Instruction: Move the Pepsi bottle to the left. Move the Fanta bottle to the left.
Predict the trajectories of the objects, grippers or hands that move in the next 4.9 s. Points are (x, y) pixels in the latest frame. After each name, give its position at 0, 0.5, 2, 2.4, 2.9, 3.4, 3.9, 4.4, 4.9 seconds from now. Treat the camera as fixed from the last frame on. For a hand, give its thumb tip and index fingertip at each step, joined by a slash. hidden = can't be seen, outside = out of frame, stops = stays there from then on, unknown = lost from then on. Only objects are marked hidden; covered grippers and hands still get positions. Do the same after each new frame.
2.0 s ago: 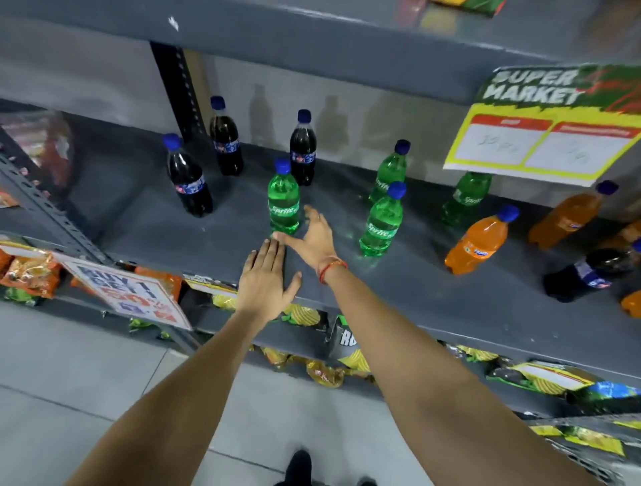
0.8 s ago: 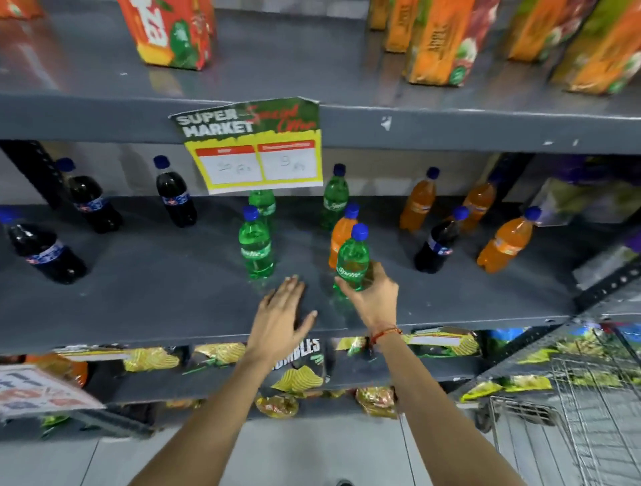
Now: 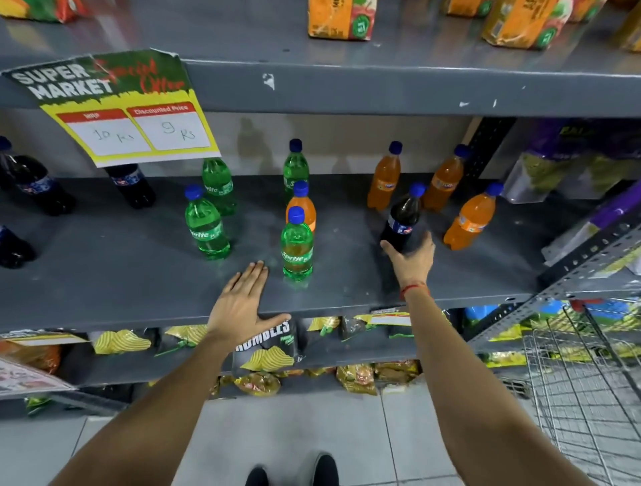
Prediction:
dark Pepsi bottle: (403, 219) (376, 249) (102, 231) (99, 227) (92, 229) stops
orange Fanta bottle: (301, 210) (301, 210) (301, 210) (301, 210) (301, 210) (301, 210) (303, 211) (329, 221) (382, 222)
left hand: (290, 311)/(261, 271) (290, 313)/(261, 270) (95, 298)/(79, 274) (95, 297)/(79, 274) (122, 292)/(112, 270) (278, 293)/(257, 269) (283, 293)/(263, 272) (283, 294)/(263, 275) (294, 290)/(264, 270)
right hand: (383, 243)/(421, 233) (352, 266)/(373, 257) (97, 262)/(121, 240) (96, 260)/(118, 241) (139, 267)/(158, 253) (313, 283)/(317, 278) (313, 256)/(322, 229) (325, 252)/(330, 232) (358, 247)/(385, 222)

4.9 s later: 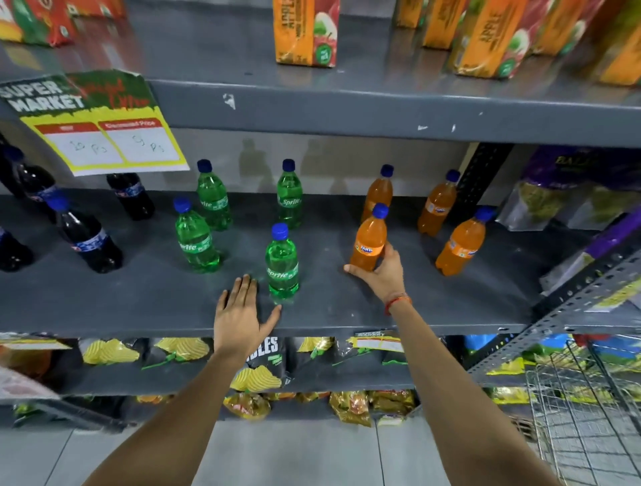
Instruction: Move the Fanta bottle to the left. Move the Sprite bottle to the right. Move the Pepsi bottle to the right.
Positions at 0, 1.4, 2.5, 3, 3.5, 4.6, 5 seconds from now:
green Sprite bottle: (282, 265) (282, 265) (289, 240) stops
orange Fanta bottle: (370, 241) (396, 241) stops
left hand: (277, 305)/(251, 284) (276, 305)/(252, 287) (273, 308)/(251, 280) (273, 307)/(251, 278) (270, 309)/(250, 283) (228, 304)/(214, 291) (100, 313)/(95, 305)
right hand: (346, 266)/(376, 243) (376, 262)/(398, 256) (277, 266)/(295, 256) (276, 267)/(297, 253) (285, 266)/(307, 255) (327, 276)/(346, 280) (129, 281)/(153, 264)

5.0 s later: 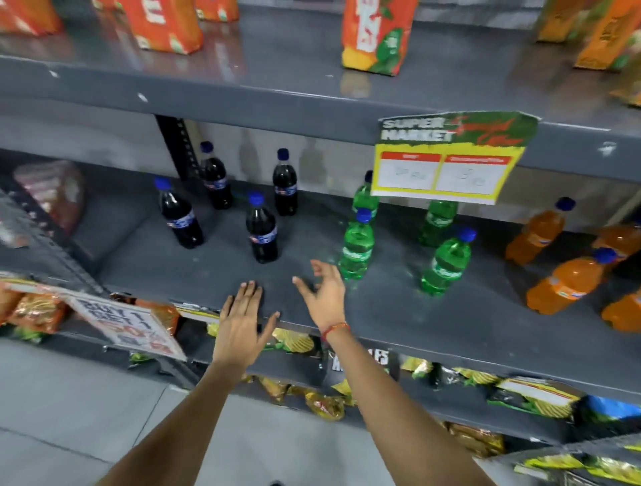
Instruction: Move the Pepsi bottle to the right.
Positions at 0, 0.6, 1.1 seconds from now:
left hand: (279, 307)/(258, 294) (249, 308)/(240, 291) (240, 299)/(239, 289)
right hand: (294, 279)/(311, 265) (250, 253)/(273, 245) (261, 258)/(273, 247)

